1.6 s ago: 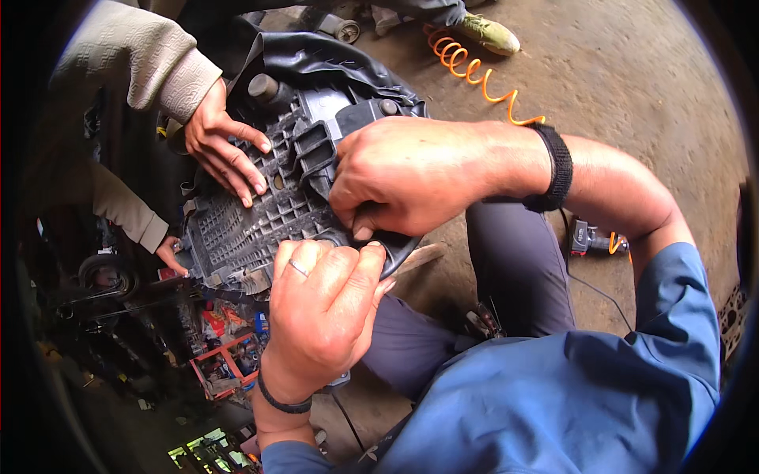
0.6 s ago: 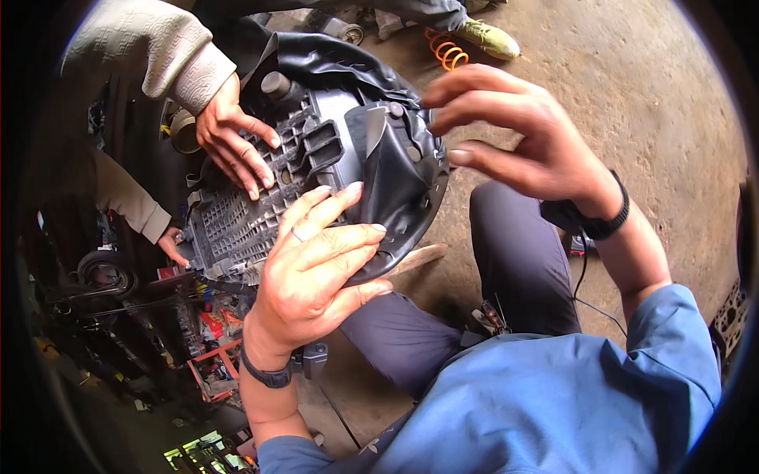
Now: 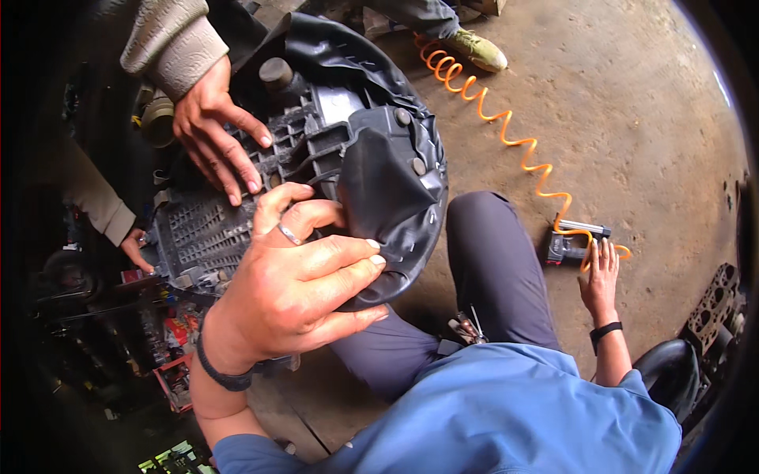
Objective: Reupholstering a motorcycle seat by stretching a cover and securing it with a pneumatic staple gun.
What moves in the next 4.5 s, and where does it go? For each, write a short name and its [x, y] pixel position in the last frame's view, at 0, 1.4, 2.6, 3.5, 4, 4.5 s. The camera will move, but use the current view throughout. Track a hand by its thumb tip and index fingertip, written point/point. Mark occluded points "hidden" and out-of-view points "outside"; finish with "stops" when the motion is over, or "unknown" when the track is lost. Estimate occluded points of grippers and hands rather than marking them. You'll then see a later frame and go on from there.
black and red pneumatic staple gun: [572, 249] [634, 279] [526, 189] [502, 190] [469, 209] [510, 254]
motorcycle seat with black vinyl cover: [291, 178] [280, 203] [277, 213] [260, 211] [258, 210] [267, 212]
left hand: [366, 316]/[368, 268] [370, 290]/[388, 265] [375, 281]/[387, 267] [361, 270]/[367, 243] [353, 260]/[361, 233] [364, 271]/[371, 226]
right hand: [581, 282]/[593, 241] [598, 349]/[580, 278] [520, 266]/[548, 281] [484, 274]/[493, 273] [463, 291]/[506, 315] [476, 355]/[506, 378]

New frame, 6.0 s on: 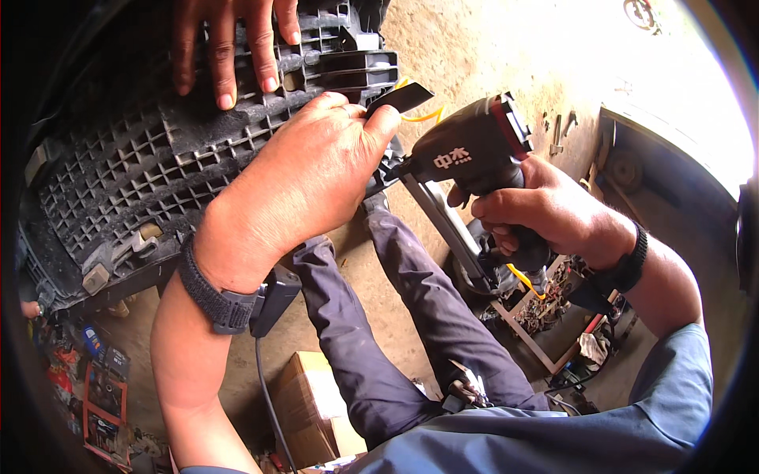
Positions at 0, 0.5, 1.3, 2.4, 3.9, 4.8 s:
black and red pneumatic staple gun: [472, 154] [439, 144] [450, 142] [464, 209] [422, 165] [422, 165]
motorcycle seat with black vinyl cover: [208, 136] [223, 126] [223, 131] [236, 122] [201, 110] [201, 110]
left hand: [349, 166]/[384, 127] [347, 155]/[388, 120] [332, 151]/[378, 128] [347, 165]/[373, 125] [333, 175]/[320, 166] [286, 297]/[282, 290]
right hand: [477, 205]/[470, 205] [459, 207]/[479, 222] [470, 196]/[481, 201] [470, 224]/[464, 208] [441, 190]/[437, 178] [468, 195]/[458, 182]

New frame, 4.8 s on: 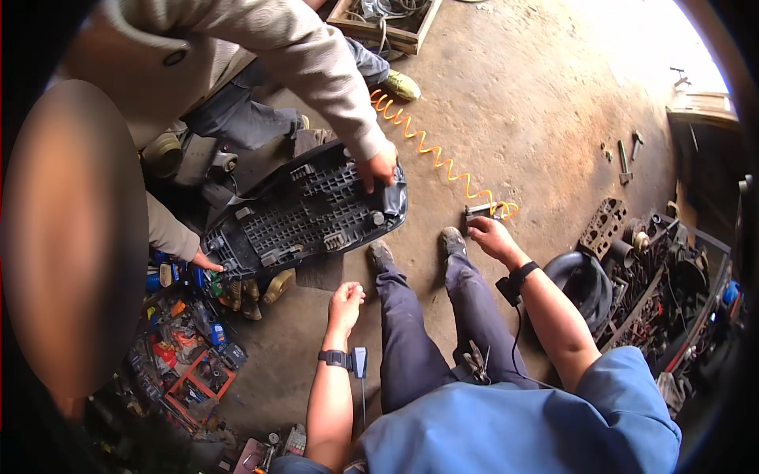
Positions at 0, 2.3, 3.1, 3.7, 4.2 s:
large black-handled scissors: hidden hidden hidden [360, 264] [395, 282]
right hand: [469, 233]/[468, 225] [241, 356]/[245, 332] [399, 288]/[386, 280] [359, 294]/[349, 288] [402, 306]/[394, 306]

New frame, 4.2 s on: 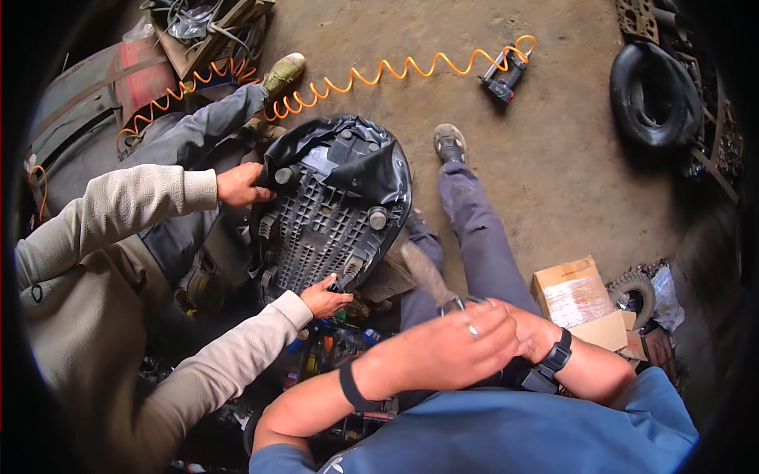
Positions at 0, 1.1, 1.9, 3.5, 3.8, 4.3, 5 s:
large black-handled scissors: [441, 294] [421, 249] [411, 237] [487, 235] [434, 256] [414, 242] [410, 234]
motorcycle seat with black vinyl cover: [332, 213] [334, 203] [336, 195] [371, 176] [341, 188] [338, 188] [345, 180]
left hand: [491, 351]/[505, 336] [380, 191]/[389, 181] [393, 197]/[401, 183] [446, 158]/[455, 136] [378, 201]/[393, 186] [386, 186]/[392, 177] [387, 206]/[397, 190]
right hand: [463, 322]/[456, 325] [422, 272]/[412, 285] [406, 256]/[394, 265] [493, 254]/[470, 255] [436, 277]/[423, 287] [416, 256]/[398, 276] [403, 250]/[403, 269]

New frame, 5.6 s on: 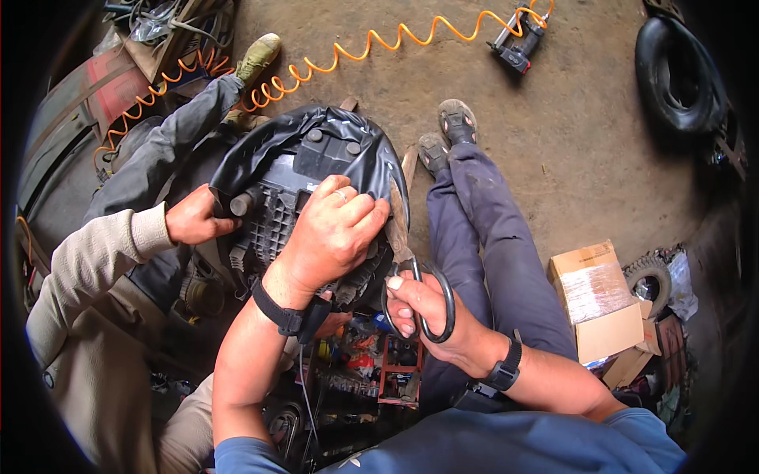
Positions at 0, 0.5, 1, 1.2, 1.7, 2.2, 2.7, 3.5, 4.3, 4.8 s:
large black-handled scissors: [403, 257] [400, 236] [406, 228] [409, 228] [431, 206] [413, 208] [417, 196] [416, 196] [416, 196] [413, 187]
motorcycle seat with black vinyl cover: [308, 211] [306, 209] [305, 210] [304, 209] [311, 208] [313, 202] [308, 198] stops
left hand: [371, 228]/[384, 206] [372, 221]/[387, 203] [368, 213]/[382, 193] [367, 212]/[380, 192] [352, 186]/[355, 159] [359, 206]/[371, 173] [374, 202]/[384, 170] [359, 184]/[367, 151] [362, 194]/[369, 158] [361, 198]/[371, 157]
right hand: [393, 280]/[399, 300] [385, 257]/[399, 284] [408, 241]/[404, 274] [404, 246]/[407, 275] [439, 211]/[434, 248] [420, 214]/[420, 247] [423, 208]/[424, 239] [423, 201]/[422, 235] [414, 212]/[441, 229] [409, 202]/[437, 221]

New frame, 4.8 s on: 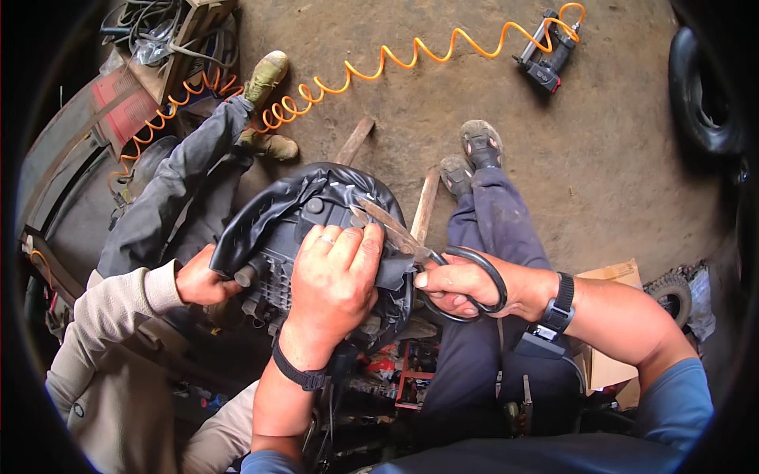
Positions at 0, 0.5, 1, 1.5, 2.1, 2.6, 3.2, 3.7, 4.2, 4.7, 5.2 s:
black and red pneumatic staple gun: [548, 57] [548, 57] [548, 57] [548, 57] [548, 57] [521, 126] [440, 218] [420, 206] [425, 211] [373, 208] [421, 232]
large black-handled scissors: [422, 252] [421, 233] [540, 209] [588, 199] [585, 145] [585, 145] [585, 145] [585, 145] [585, 145] [585, 145] hidden
motorcycle seat with black vinyl cover: [311, 261] [314, 256] [305, 305] [312, 299] [306, 244] [308, 268] [294, 279] [296, 287] [292, 299] [287, 306] [295, 303]
black vinyl scrap: [394, 271] [408, 291] [733, 227] hidden hidden hidden hidden hidden hidden hidden hidden
left hand: [367, 265]/[376, 226] [378, 280]/[391, 241] [652, 308]/[665, 251] [408, 266]/[392, 221] [424, 295]/[392, 234] [438, 297]/[405, 244] [423, 284]/[407, 246] [430, 293]/[408, 270] [431, 296]/[401, 265] [430, 299]/[408, 279] [407, 314]/[366, 298]
right hand: [416, 276]/[444, 295] [425, 257]/[450, 271] [638, 250]/[626, 257] [583, 211]/[592, 210] [559, 83]/[543, 65] [548, 142]/[540, 130] [471, 218]/[438, 195] [452, 207]/[454, 190] [455, 248]/[457, 229] [408, 238]/[438, 200] [416, 291]/[434, 253]

